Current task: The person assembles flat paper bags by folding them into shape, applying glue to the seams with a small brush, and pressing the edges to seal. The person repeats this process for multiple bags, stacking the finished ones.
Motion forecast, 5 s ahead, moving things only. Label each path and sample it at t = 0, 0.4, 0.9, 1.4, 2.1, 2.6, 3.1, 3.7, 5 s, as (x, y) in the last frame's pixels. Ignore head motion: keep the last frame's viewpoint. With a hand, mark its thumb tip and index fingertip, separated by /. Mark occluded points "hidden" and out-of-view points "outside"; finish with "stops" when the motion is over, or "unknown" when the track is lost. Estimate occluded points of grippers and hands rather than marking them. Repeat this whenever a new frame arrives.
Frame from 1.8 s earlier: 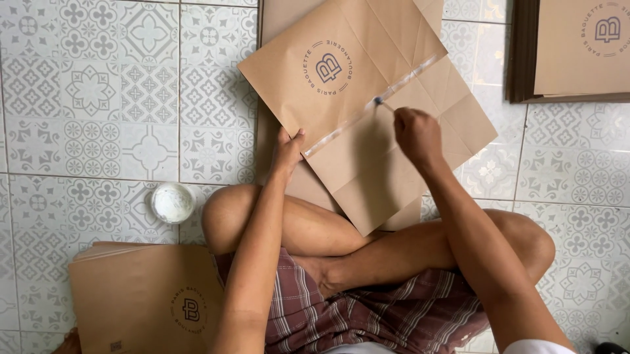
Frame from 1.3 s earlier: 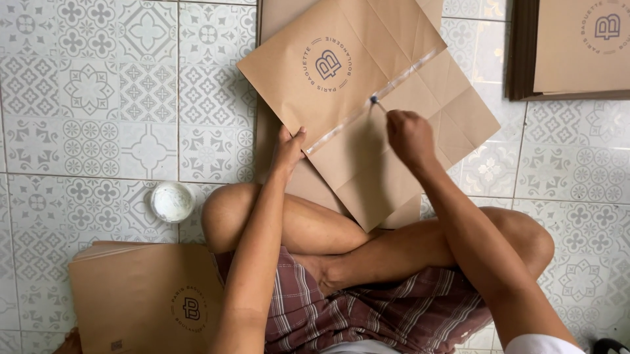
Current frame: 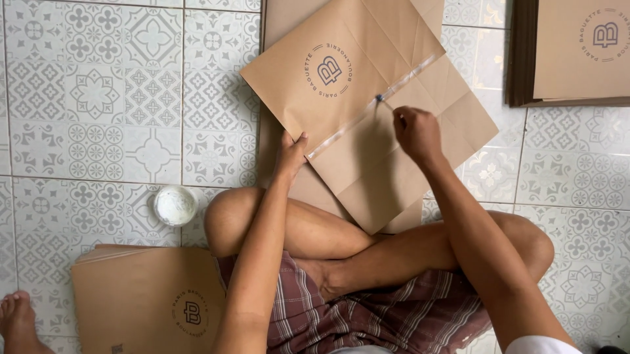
small blue-tipped glue brush: (389, 106) (383, 112) (354, 136) (370, 119) (356, 132) (345, 144) (360, 128) (336, 150) (332, 158)
left hand: (305, 131)/(298, 124) (304, 131)/(298, 126) (310, 128)/(301, 121) (310, 130)/(301, 124) (310, 130)/(302, 125) (310, 130)/(302, 125) (311, 130)/(303, 124) (313, 130)/(305, 126) (311, 134)/(310, 131)
right hand: (400, 117)/(394, 117) (392, 127)/(389, 126) (369, 146)/(364, 148) (383, 128)/(380, 126) (370, 143)/(366, 146) (358, 154)/(354, 156) (374, 137)/(370, 136) (351, 156)/(347, 157) (349, 165)/(348, 167)

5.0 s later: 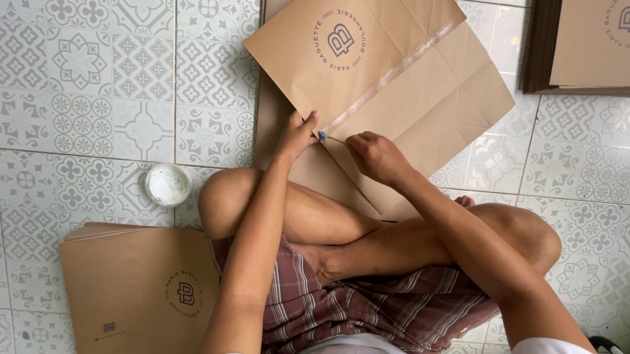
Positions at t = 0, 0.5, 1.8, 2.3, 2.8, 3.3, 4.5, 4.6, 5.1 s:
brown paper bag with logo: (377, 84) (377, 82) (377, 84) (375, 85) (378, 86) (376, 85) (346, 110) stops
small blue-tipped glue brush: (335, 140) (336, 137) (343, 131) (353, 121) (377, 103) (411, 78) (401, 101) (419, 95) (427, 97)
left hand: (313, 114)/(311, 110) (312, 114)/(311, 111) (311, 115)/(308, 113) (311, 114)/(309, 111) (308, 113)/(306, 111) (306, 114)/(305, 114) (272, 109)/(269, 107) stops
right hand: (352, 148)/(350, 149) (353, 143)/(351, 144) (358, 139)/(357, 144) (370, 130)/(370, 134) (395, 113)/(393, 114) (426, 87)/(422, 93) (413, 113)/(409, 114) (429, 109)/(423, 110) (434, 109)/(429, 109)

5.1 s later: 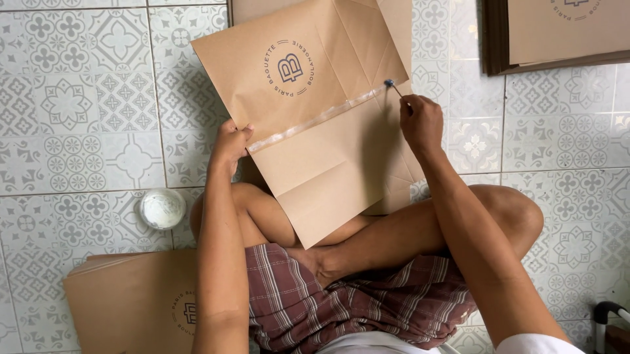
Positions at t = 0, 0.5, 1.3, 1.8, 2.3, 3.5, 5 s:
small blue-tipped glue brush: (398, 91) (401, 91) (394, 91) (398, 90) (403, 89) (414, 84) (400, 89)
right hand: (406, 102)/(402, 102) (412, 103)/(406, 104) (404, 101)/(401, 101) (409, 99)/(406, 101) (414, 98)/(413, 96) (421, 93)/(420, 98) (410, 98)/(408, 103)

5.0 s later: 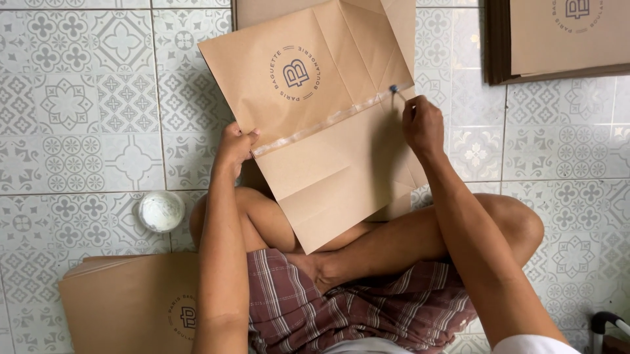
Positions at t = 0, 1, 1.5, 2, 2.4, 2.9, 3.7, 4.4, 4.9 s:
small blue-tipped glue brush: (402, 96) (391, 101) (381, 107) (363, 117) (405, 96) (412, 91) (438, 79) (416, 90) (414, 91)
left hand: (259, 126)/(252, 123) (264, 129)/(259, 126) (266, 129)/(262, 125) (269, 127)/(265, 123) (269, 126)/(264, 123) (266, 127)/(261, 123) stops
right hand: (411, 105)/(409, 110) (396, 112)/(397, 113) (386, 119)/(385, 117) (370, 127)/(368, 126) (415, 107)/(413, 109) (421, 100)/(419, 103) (445, 88)/(441, 91) (425, 96)/(425, 103) (423, 98)/(423, 99)

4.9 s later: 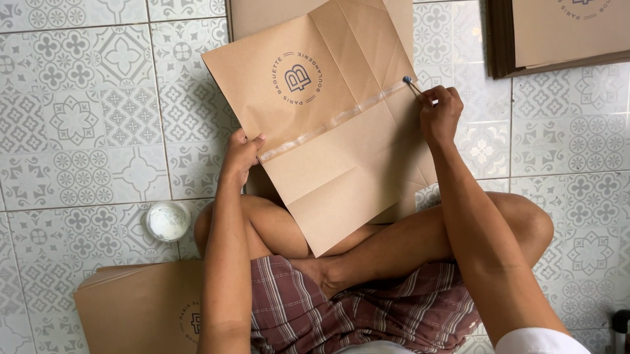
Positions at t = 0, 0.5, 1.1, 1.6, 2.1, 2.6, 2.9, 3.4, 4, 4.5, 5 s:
brown paper bag with logo: (332, 121) (332, 121) (333, 117) (341, 112) (344, 118) (336, 120) (336, 119) (337, 110) (339, 107) (332, 111) (339, 91)
small blue-tipped glue brush: (415, 88) (411, 87) (435, 77) (323, 138) (296, 166) (299, 160) (295, 166) (191, 187) (178, 207) stops
left hand: (263, 133)/(258, 130) (262, 133)/(257, 130) (264, 132)/(228, 110) (280, 134)/(235, 103) (284, 141)/(246, 109) (279, 144)/(244, 111) (282, 142)/(247, 109) (283, 115)/(258, 99) (288, 123)/(261, 104) (276, 185)/(261, 134) (262, 152)/(272, 138)
right hand: (425, 95)/(425, 96) (422, 91)/(421, 93) (441, 87)/(440, 88) (327, 145)/(324, 142) (296, 173)/(295, 173) (299, 169)/(296, 167) (293, 174)/(289, 172) (166, 190)/(166, 189) (225, 167)/(214, 158) (463, 149)/(453, 120) (448, 128)/(445, 117)

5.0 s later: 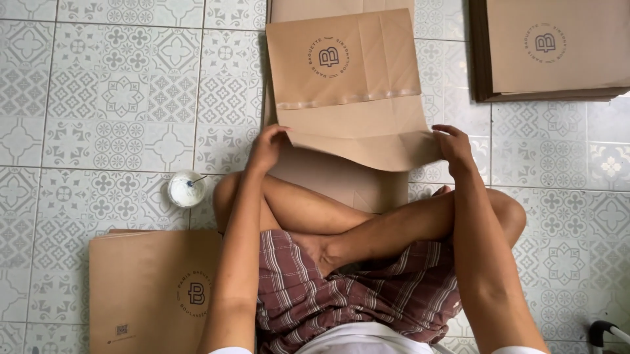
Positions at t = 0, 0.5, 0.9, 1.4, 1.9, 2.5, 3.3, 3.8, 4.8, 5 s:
brown paper bag with logo: (350, 94) (340, 83) (339, 89) (337, 90) (338, 82) (338, 82) (341, 76) (338, 78) stops
left hand: (281, 139)/(291, 127) (263, 124)/(257, 125) (269, 133)/(260, 123) (275, 142)/(262, 120) (272, 128)/(265, 116) (271, 131)/(266, 117) (278, 129)/(270, 117) (274, 131)/(266, 118) (267, 124)/(261, 111) (268, 120)/(263, 112)
right hand: (438, 133)/(436, 126) (418, 130)/(431, 125) (418, 126)/(423, 129) (413, 116)/(419, 126) (414, 123)/(423, 124) (396, 116)/(415, 118) (285, 135)/(292, 139) (376, 125)/(378, 132) (393, 109)/(414, 97) (397, 108)/(411, 98)

